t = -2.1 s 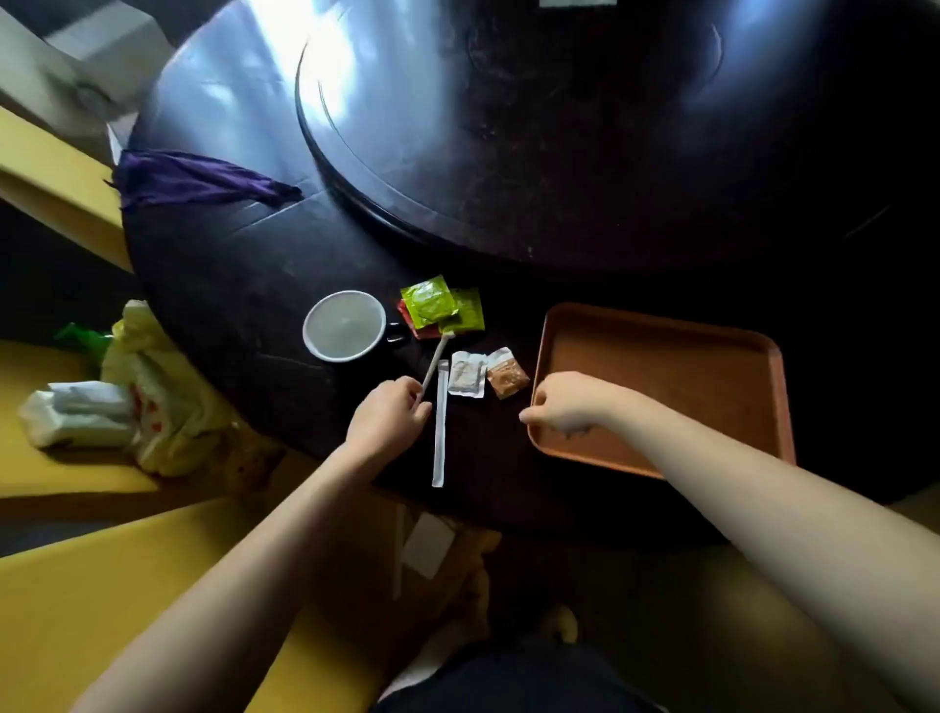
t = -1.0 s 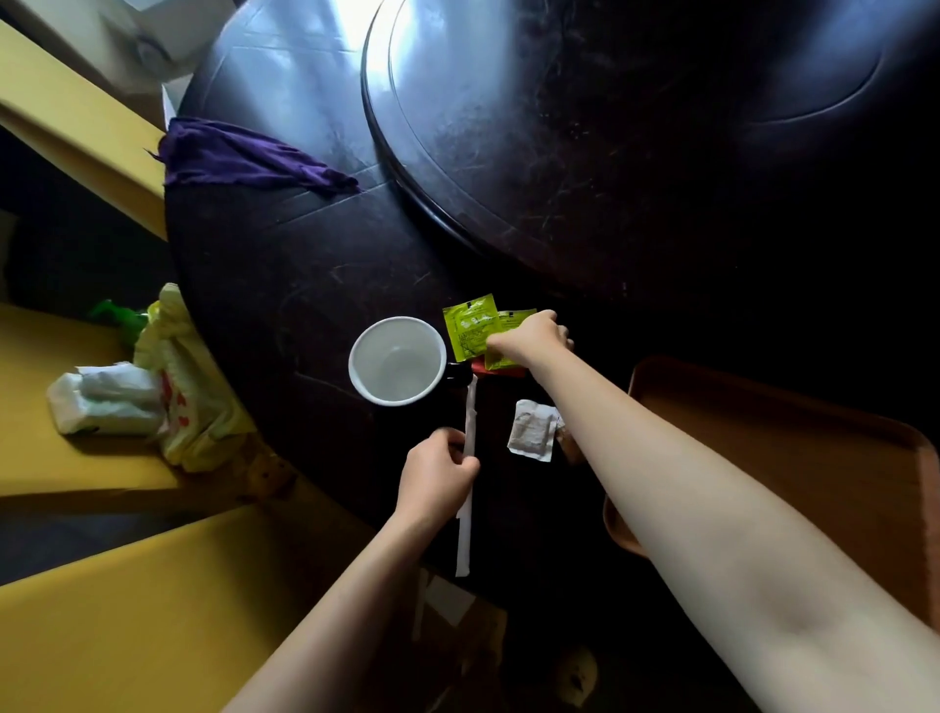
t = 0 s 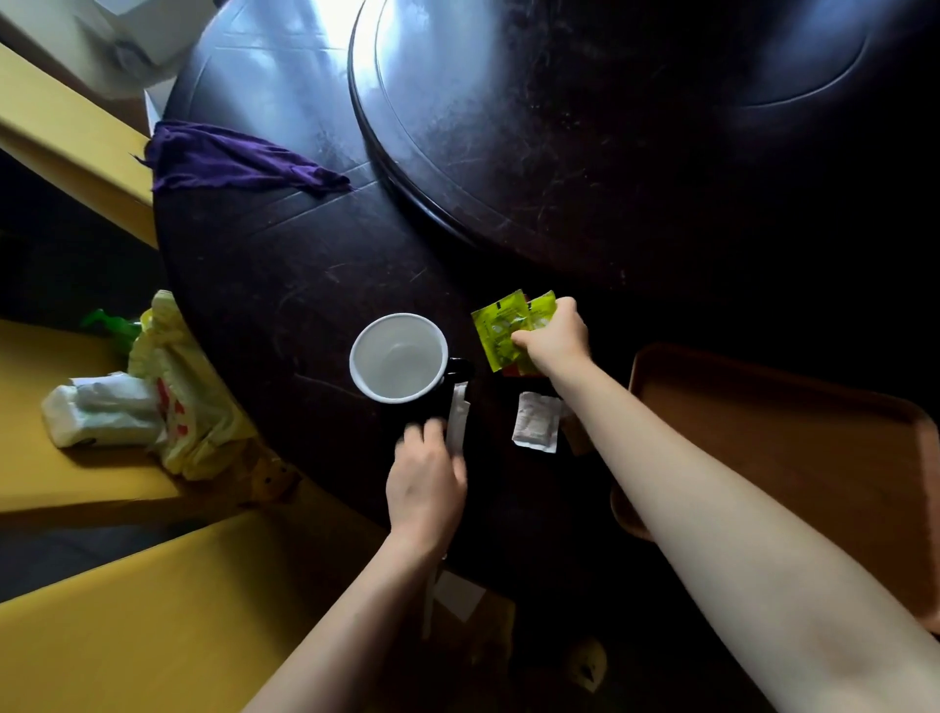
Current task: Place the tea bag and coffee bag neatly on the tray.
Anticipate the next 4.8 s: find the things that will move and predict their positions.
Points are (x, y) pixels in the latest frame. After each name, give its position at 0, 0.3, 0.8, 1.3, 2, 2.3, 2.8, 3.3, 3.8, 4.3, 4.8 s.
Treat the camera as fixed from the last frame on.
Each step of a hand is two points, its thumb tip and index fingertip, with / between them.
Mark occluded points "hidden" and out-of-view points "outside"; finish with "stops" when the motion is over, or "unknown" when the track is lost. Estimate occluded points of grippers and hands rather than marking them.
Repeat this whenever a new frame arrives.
green Lipton tea bag: (504, 328) (601, 331) (661, 390) (655, 403) (708, 406) (732, 381) (676, 400) (680, 401) (691, 395) (703, 389) (703, 389)
green Lipton tea bag: (540, 313) (644, 331) (698, 402) (695, 413) (672, 459) (673, 431) (599, 396) (612, 393) (704, 395) (729, 398) (742, 403)
red Nescafe coffee sachet: (514, 370) (620, 385) (684, 460) (657, 480) (687, 476) (673, 457) (601, 425) (613, 425) (669, 417) (664, 415) (682, 412)
red Nescafe coffee sachet: hidden hidden (640, 383) (631, 393) (671, 413) (660, 397) (585, 377) (597, 373) (650, 376) (638, 376) (661, 372)
brown sugar packet: (574, 432) (574, 432) (596, 424) hidden hidden hidden hidden hidden hidden hidden hidden
brown sugar packet: (538, 422) (552, 411) (571, 457) (604, 476) (666, 511) (661, 488) (595, 456) (605, 454) (648, 464) (645, 458) (656, 457)
left hand: (455, 449)/(439, 426) (570, 418)/(530, 372) (592, 418)/(575, 413) (646, 415)/(695, 419) (675, 404)/(712, 431) (695, 450)/(686, 416) (611, 414)/(618, 388) (622, 411)/(629, 387) (677, 416)/(668, 393) (669, 411)/(655, 389) (686, 410)/(676, 394)
right hand: (514, 332)/(543, 312) (607, 344)/(622, 322) (668, 409)/(678, 385) (670, 419)/(697, 406) (729, 415)/(752, 391) (745, 382)/(752, 376) (656, 430)/(677, 416) (687, 428)/(681, 399) (711, 404)/(725, 405) (710, 425)/(727, 410) (736, 420)/(742, 397)

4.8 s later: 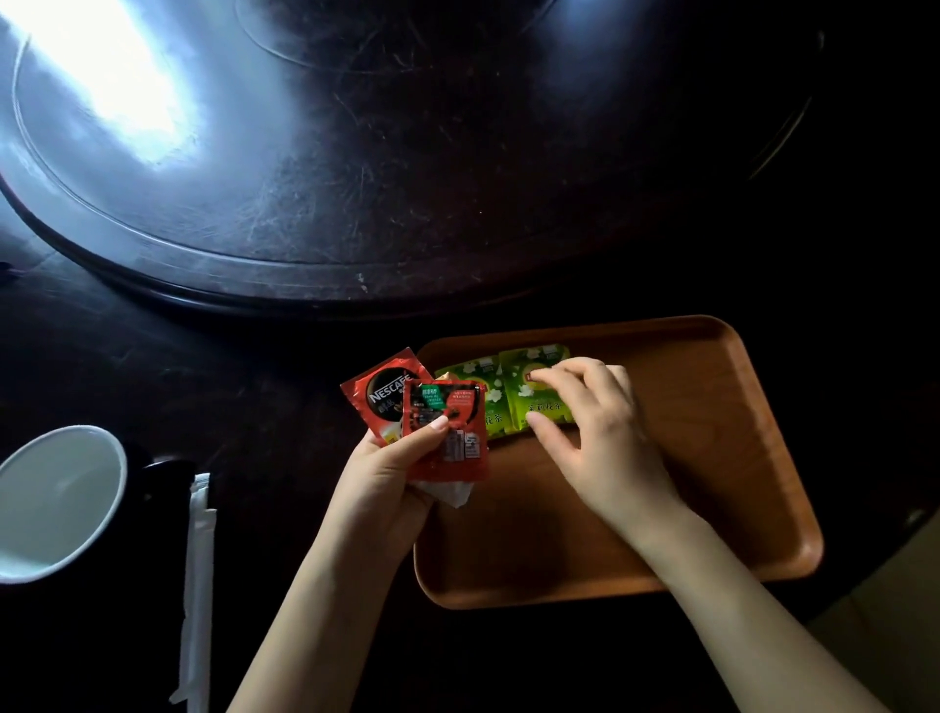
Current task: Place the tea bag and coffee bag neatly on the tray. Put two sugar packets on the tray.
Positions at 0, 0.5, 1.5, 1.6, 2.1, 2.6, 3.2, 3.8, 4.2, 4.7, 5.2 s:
red Nescafe coffee sachet: (446, 431) (554, 428) (622, 383) (625, 383) (625, 383) (625, 383) (625, 383) (631, 361) (633, 373) (616, 378) (621, 381)
red Nescafe coffee sachet: (388, 394) (454, 417) (498, 407) (510, 405) (696, 371) (675, 373) (676, 377) (694, 369) stops
brown sugar packet: hidden hidden hidden hidden (545, 428) (545, 427) (549, 425) (542, 431) (555, 436) (550, 443) (565, 443)
brown sugar packet: (449, 492) (483, 505) (500, 491) (507, 494) (544, 494) (546, 492) (551, 490) (545, 498) (555, 505) (549, 509) (516, 526)
left hand: (453, 424)/(453, 403) (481, 446)/(495, 419) (513, 430)/(508, 416) (528, 431)/(514, 416) (550, 448)/(553, 408) (548, 441)/(551, 406) (553, 438)/(560, 413) (548, 446)/(551, 417) (563, 459)/(561, 428) (555, 458)/(556, 425) (535, 497)/(521, 453)
right hand: (528, 408)/(536, 375) (561, 420)/(564, 377) (633, 366)/(662, 338) (622, 359)/(649, 339) (707, 370)/(706, 369) (701, 368)/(717, 356) (704, 375)/(733, 356) (640, 395)/(634, 396) (661, 394)/(679, 402) (634, 405)/(623, 366) (566, 448)/(573, 440)

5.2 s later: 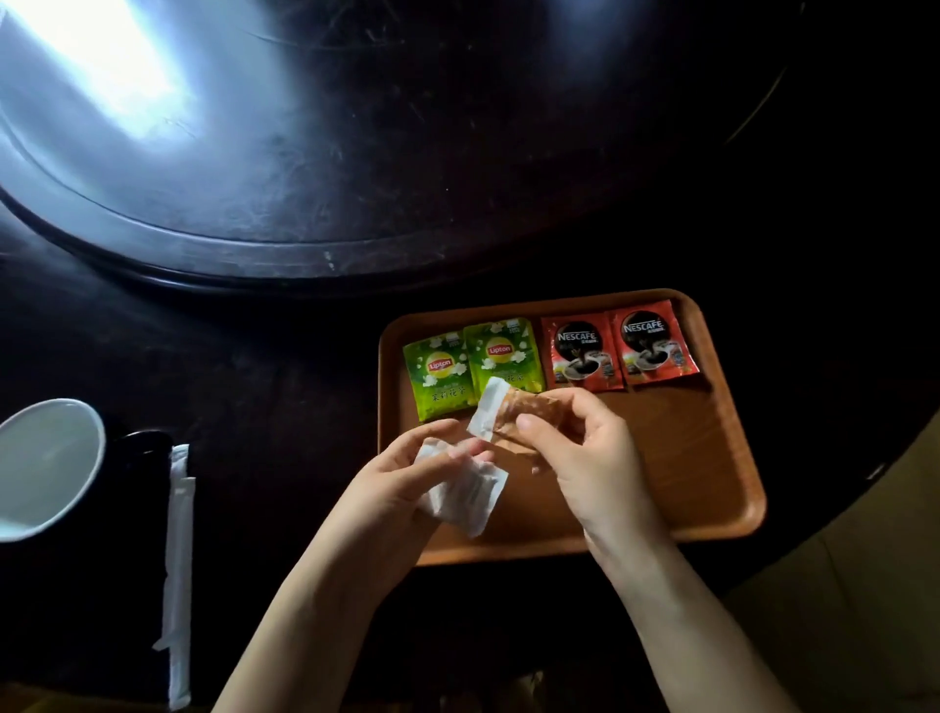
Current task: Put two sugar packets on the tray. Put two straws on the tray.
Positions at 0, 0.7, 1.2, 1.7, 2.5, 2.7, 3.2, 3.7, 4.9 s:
brown sugar packet: (514, 412) (448, 473) (449, 453) (465, 468) (462, 475) (460, 479) stops
brown sugar packet: (464, 490) (359, 480) (454, 529) (528, 461) (512, 472) (512, 474) (521, 475) stops
paper-wrapped straw: (182, 592) (182, 592) (182, 592) (182, 592) (182, 592) (182, 592) (182, 592) (174, 571) (358, 439)
paper-wrapped straw: (170, 547) (170, 547) (170, 547) (170, 547) (170, 547) (170, 547) (170, 547) (180, 530) (300, 426)
left hand: (480, 461)/(475, 423) (358, 456)/(372, 444) (450, 498)/(456, 491) (465, 486)/(465, 446) (456, 495)/(460, 456) (456, 481)/(461, 440) (165, 591)/(115, 586) (160, 614)/(150, 602) (311, 511)/(303, 514)
right hand: (517, 418)/(521, 409) (455, 477)/(483, 489) (440, 526)/(407, 493) (531, 456)/(551, 429) (500, 490)/(515, 438) (498, 486)/(515, 426) (242, 524)/(277, 488) (181, 532)/(209, 523) (374, 395)/(377, 414)

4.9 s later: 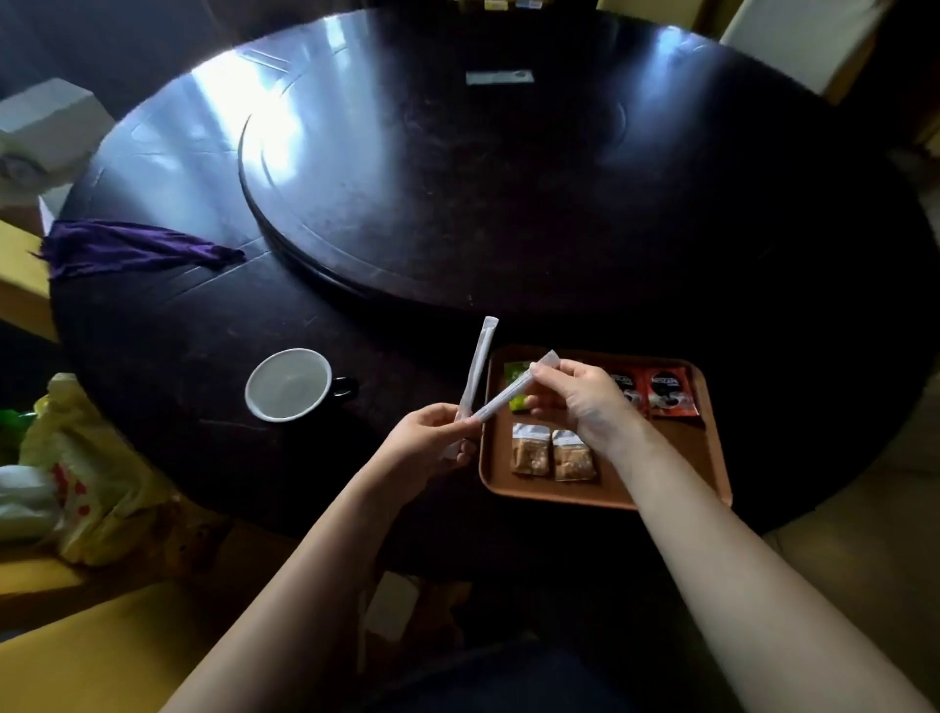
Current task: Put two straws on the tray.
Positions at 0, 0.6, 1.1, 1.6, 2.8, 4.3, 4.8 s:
paper-wrapped straw: (511, 391) (626, 419) (653, 449) stops
paper-wrapped straw: (473, 382) (576, 380) (511, 396) (514, 413) (659, 442) (645, 476) (638, 478)
left hand: (481, 422)/(479, 422) (573, 409)/(576, 414) (516, 419)/(520, 420) (521, 440)/(526, 442) (614, 454)/(622, 456) (492, 446)/(487, 430) (493, 446)/(488, 429)
right hand: (526, 369)/(529, 377) (685, 417)/(684, 420) (711, 454)/(708, 456) (656, 459)/(651, 447) (695, 428)/(689, 432) (664, 478)/(658, 469) (652, 478)/(647, 471)

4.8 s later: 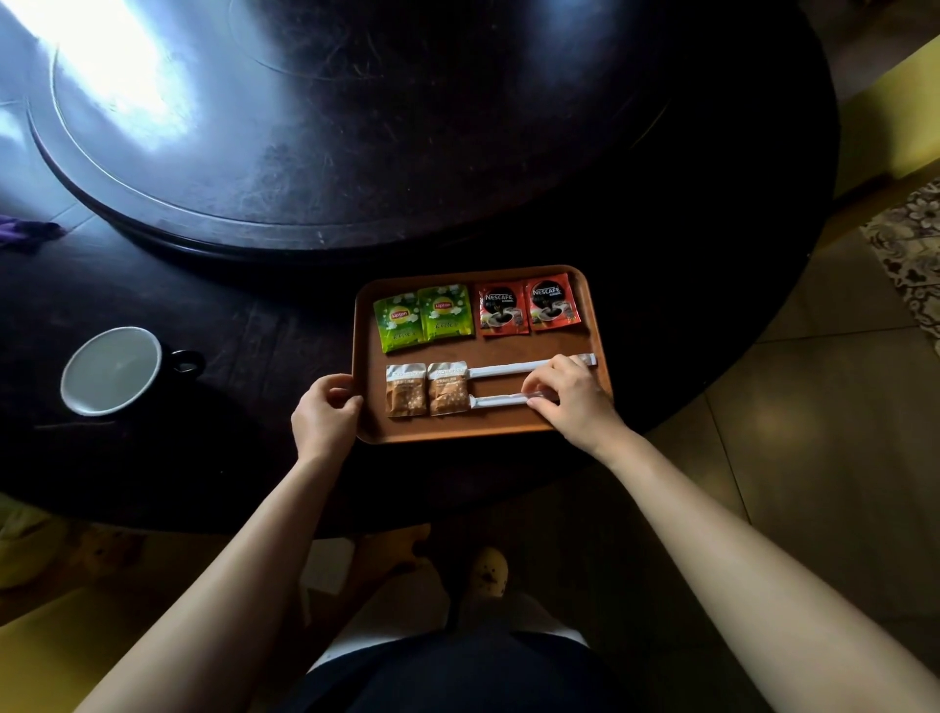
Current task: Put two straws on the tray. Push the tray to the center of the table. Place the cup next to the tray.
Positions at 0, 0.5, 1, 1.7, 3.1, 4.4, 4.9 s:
brown plastic tray: (480, 354) (480, 354) (479, 357) (470, 364) (405, 114) (417, 114) (417, 114)
paper-wrapped straw: (521, 398) (531, 396) (455, 138) stops
left hand: (358, 395)/(353, 378) (359, 395)/(353, 379) (355, 404)/(359, 376) (332, 413)/(336, 383) (285, 146)/(310, 125) (270, 211)/(271, 199) (65, 325)/(58, 307)
right hand: (531, 397)/(526, 390) (551, 382)/(552, 365) (605, 381)/(607, 366) (611, 400)/(612, 377) (507, 130)/(504, 109) (456, 147)/(459, 133) (235, 296)/(238, 278)

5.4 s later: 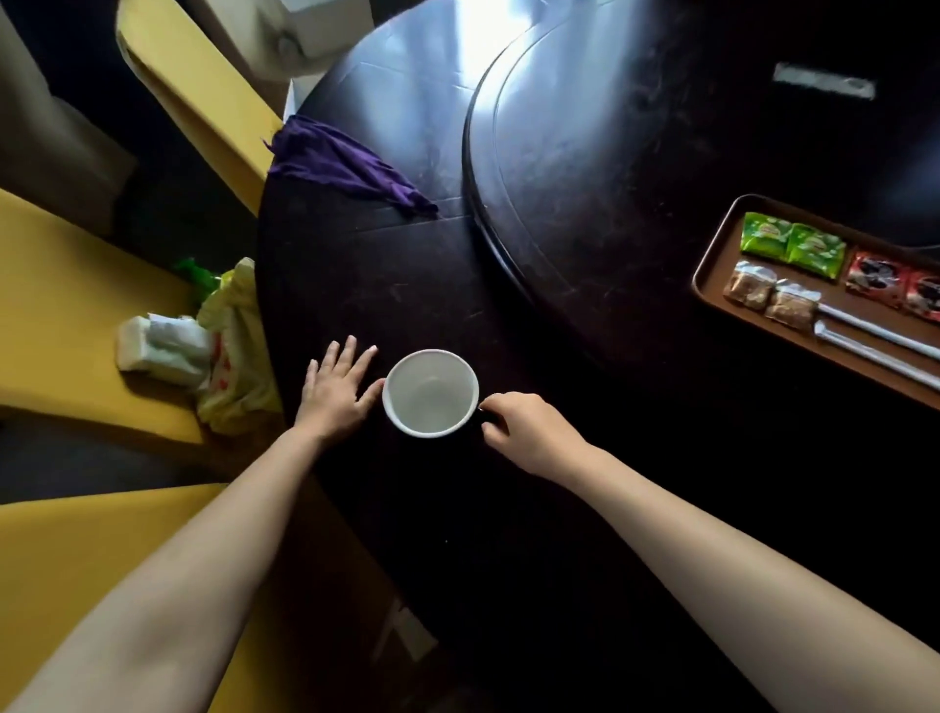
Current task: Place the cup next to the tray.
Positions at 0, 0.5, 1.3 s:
black cup with white interior: (430, 394) (448, 380) (642, 201)
left hand: (380, 380)/(368, 343) (390, 370)/(357, 332) (487, 333)/(459, 297)
right hand: (486, 422)/(483, 409) (498, 398)/(498, 389) (675, 232)/(678, 229)

